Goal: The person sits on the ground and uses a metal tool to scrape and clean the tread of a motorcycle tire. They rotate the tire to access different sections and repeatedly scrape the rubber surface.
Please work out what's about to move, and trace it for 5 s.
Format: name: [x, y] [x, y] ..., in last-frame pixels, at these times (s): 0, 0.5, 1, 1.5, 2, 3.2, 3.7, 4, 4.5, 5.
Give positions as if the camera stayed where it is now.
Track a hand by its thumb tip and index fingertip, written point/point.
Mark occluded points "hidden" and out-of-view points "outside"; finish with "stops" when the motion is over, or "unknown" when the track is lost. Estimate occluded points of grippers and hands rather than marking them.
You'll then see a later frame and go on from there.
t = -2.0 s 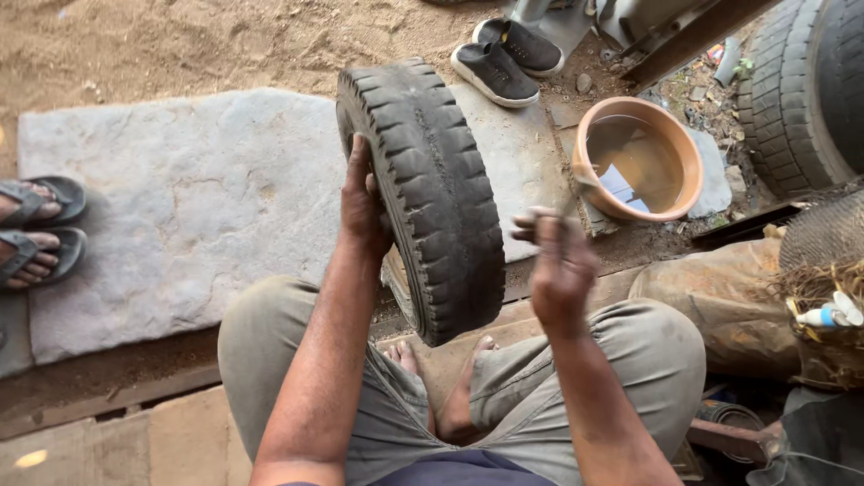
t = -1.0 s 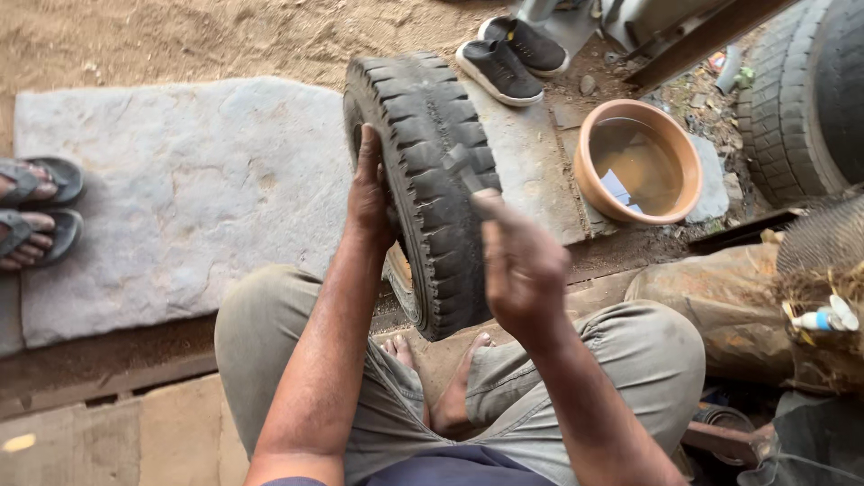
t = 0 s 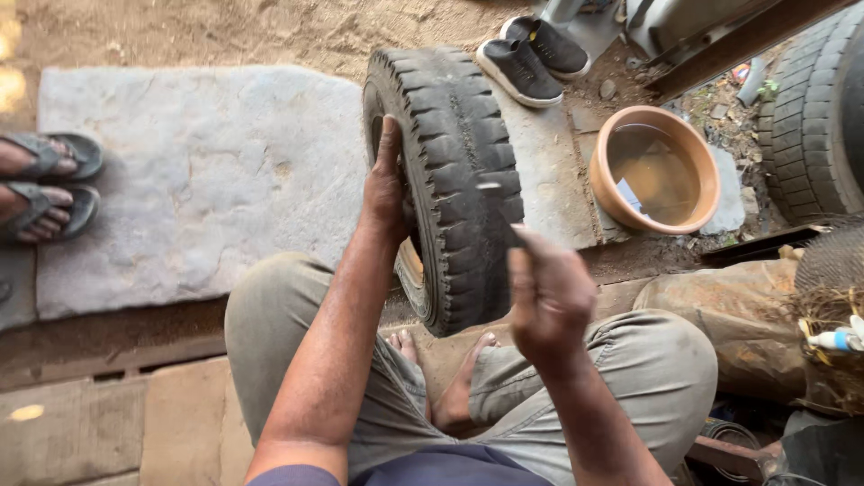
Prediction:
open-ended metal wrench: [505, 219] [520, 194] [502, 194] stops
thin metal pick tool: hidden [347, 131] [442, 185] [426, 183] [441, 186] [415, 182] [415, 188] [426, 177] [426, 182] [432, 216]
left hand: [384, 123]/[434, 121] [354, 144]/[362, 133] [432, 173]/[439, 175] [418, 173]/[424, 174] [435, 181]/[441, 173] [401, 170]/[405, 174] [399, 181]/[401, 177] [422, 178]/[425, 171] [420, 188]/[423, 179] [425, 221]/[430, 213]
right hand: [523, 250]/[522, 229] [518, 226]/[512, 208] [509, 223]/[507, 208] stops

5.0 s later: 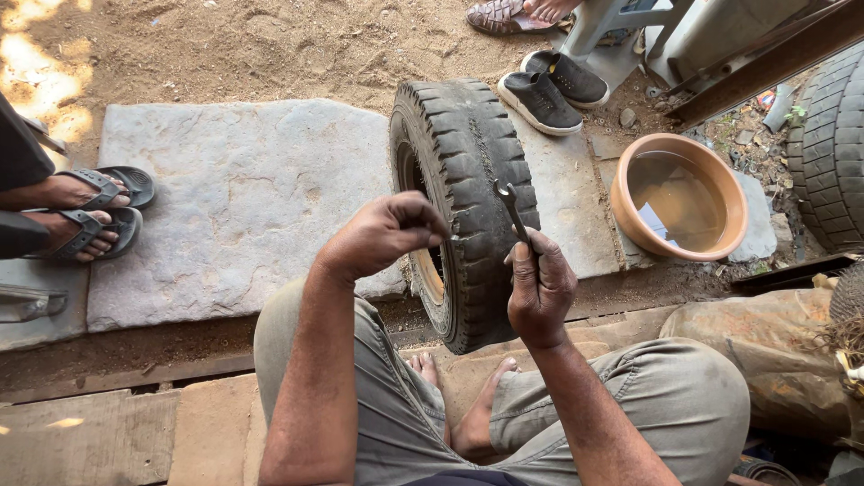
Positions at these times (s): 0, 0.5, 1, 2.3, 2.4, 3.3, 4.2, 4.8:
small worn black tire: [467, 213] [468, 213] [469, 212] [465, 211] [460, 210] [450, 210] [450, 203] [454, 199]
open-ended metal wrench: [516, 217] [517, 217] [516, 216] [518, 212] [518, 208] [571, 240] [523, 232] [543, 203]
thin metal pick tool: [447, 238] [445, 214] hidden [405, 170] [409, 174] hidden hidden hidden
left hand: [440, 242]/[444, 234] [438, 219]/[441, 211] [436, 242]/[441, 238] [396, 182]/[400, 181] [408, 180]/[412, 182] [409, 197]/[416, 199] [412, 195]/[421, 199] [413, 189]/[423, 195]
right hand: [520, 246]/[518, 230] [521, 248]/[519, 232] [520, 246]/[518, 230] [520, 245]/[518, 227] [520, 238]/[515, 220] [568, 259]/[563, 242] [529, 273]/[524, 256] [548, 241]/[547, 245]

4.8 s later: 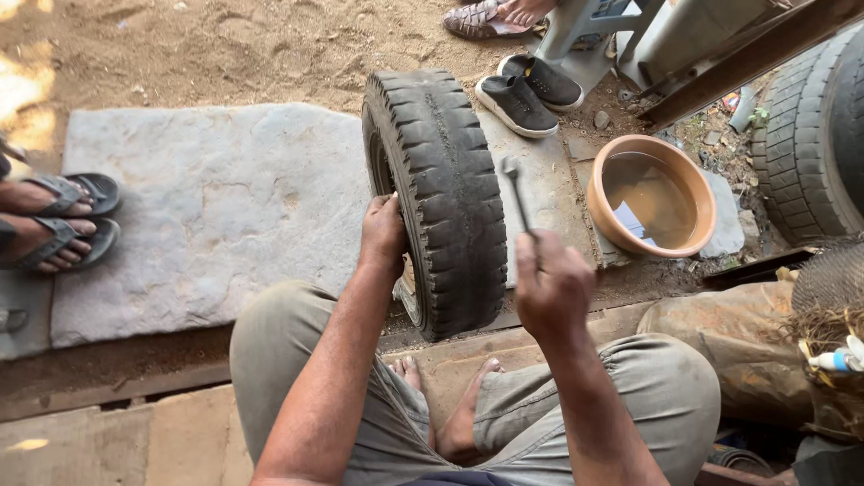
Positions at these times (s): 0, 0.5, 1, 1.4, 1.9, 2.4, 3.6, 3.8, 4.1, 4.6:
small worn black tire: [436, 203] [432, 206] [429, 202] [427, 204] [440, 204] [444, 204] [444, 198] [446, 199] [451, 199] [454, 199]
open-ended metal wrench: [520, 203] [561, 223] [473, 231] [483, 236] [517, 213] stops
thin metal pick tool: hidden hidden hidden hidden [362, 169] [507, 185] [490, 218] stops
left hand: [395, 193]/[405, 200] [391, 193]/[401, 199] [390, 191]/[400, 192] [388, 195]/[400, 196] [366, 169]/[370, 171] [484, 191]/[491, 180] [477, 232]/[476, 223] [485, 231]/[483, 228] [480, 221]/[478, 220] [479, 233]/[484, 223]
right hand: [526, 239]/[526, 243] [549, 256]/[546, 265] [476, 259]/[487, 277] [482, 261]/[484, 276] [516, 234]/[514, 241] [518, 237]/[509, 246] [520, 235]/[504, 233] [517, 235]/[508, 227] stops

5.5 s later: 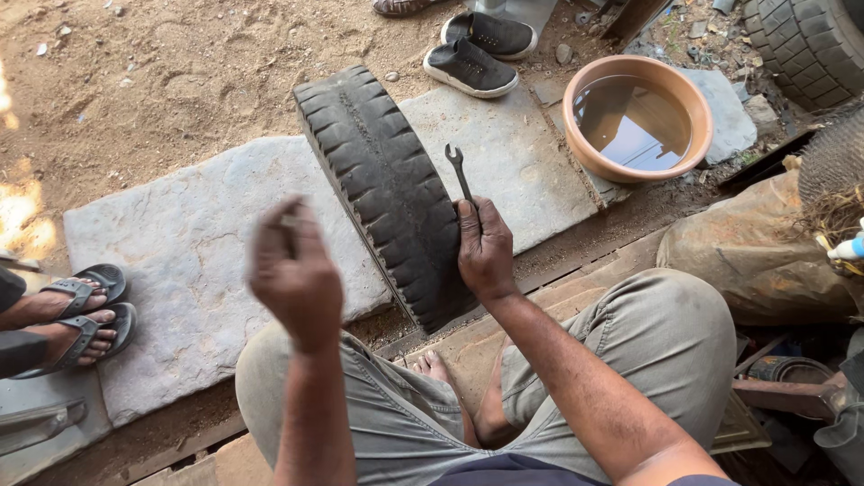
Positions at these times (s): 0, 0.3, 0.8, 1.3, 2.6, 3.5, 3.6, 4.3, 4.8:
small worn black tire: [387, 197] [386, 196] [394, 214] stops
open-ended metal wrench: [460, 178] [464, 172] [465, 165] [551, 161] [456, 228] [439, 188] [446, 177] [407, 170] [429, 172]
thin metal pick tool: [330, 213] [306, 216] hidden hidden hidden hidden hidden hidden hidden
left hand: [309, 215]/[311, 203] [333, 215]/[346, 200] [344, 201]/[374, 193] [315, 178]/[374, 176] [321, 189]/[381, 176] stops
right hand: [462, 203]/[457, 207] [464, 198]/[454, 202] [477, 192]/[455, 202] [534, 215]/[515, 193] [460, 261]/[456, 229] [469, 230]/[460, 194] [468, 235]/[472, 196] [428, 210]/[418, 174] [454, 229]/[453, 185]

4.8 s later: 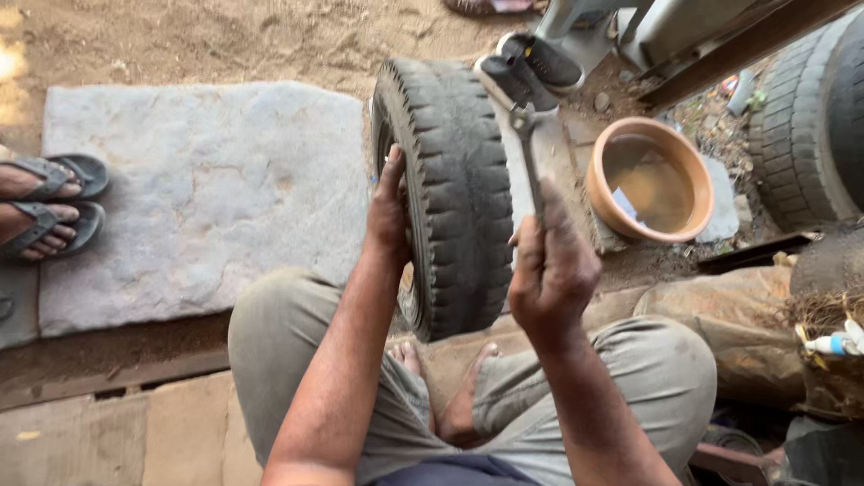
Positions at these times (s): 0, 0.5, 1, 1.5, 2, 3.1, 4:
small worn black tire: [443, 197] [440, 197] [443, 200] [446, 196] [438, 183] stops
open-ended metal wrench: [529, 162] [503, 203] [491, 231] [492, 217] [539, 177] hidden [537, 247]
right hand: [534, 222]/[550, 180] [517, 246]/[519, 208] [505, 272]/[506, 256] [503, 254]/[506, 245] [537, 227]/[548, 197] [511, 262]/[509, 256] [529, 274]/[528, 280]

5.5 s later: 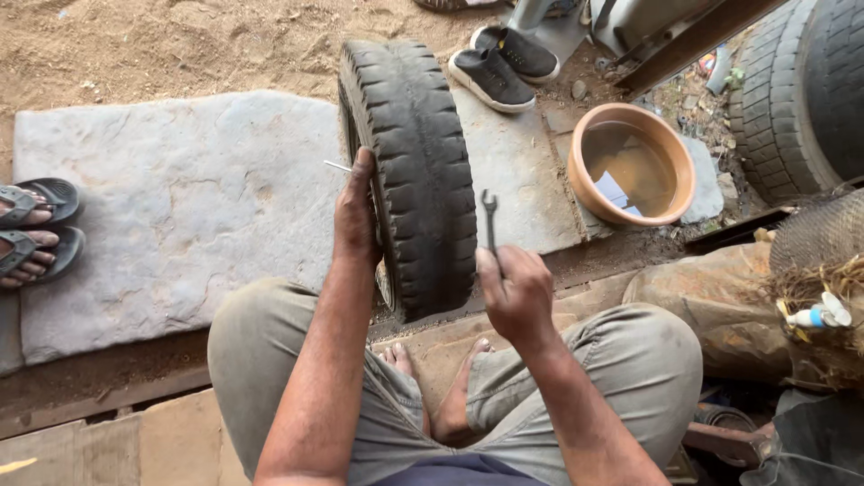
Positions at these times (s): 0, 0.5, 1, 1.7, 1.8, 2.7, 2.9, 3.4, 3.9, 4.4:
small worn black tire: [409, 180] [413, 185] [414, 190] [416, 182] [416, 168] [408, 145] [409, 160] [422, 194] stops
open-ended metal wrench: [490, 227] [474, 235] [467, 234] [494, 232] [502, 227] [476, 221] [496, 210] [521, 202] [479, 169] [496, 179]
thin metal pick tool: [340, 166] [339, 170] [292, 150] [374, 163] [321, 137] [352, 170] [350, 163] [358, 161] [359, 167] [356, 176]
left hand: [362, 155]/[394, 152] [368, 158]/[392, 158] [329, 166]/[335, 156] [371, 169]/[349, 128] [345, 164]/[311, 128] [368, 180]/[372, 177] [371, 176]/[375, 175] [372, 176]/[379, 179] [375, 175]/[385, 179] [375, 182]/[384, 186]
right hand: [483, 250]/[488, 270] [468, 256]/[485, 281] [466, 257]/[482, 279] [489, 256]/[467, 263] [496, 254]/[474, 266] [476, 241]/[456, 250] [497, 239]/[471, 245] [515, 230]/[491, 231] [494, 204]/[490, 189] [496, 206]/[496, 175]

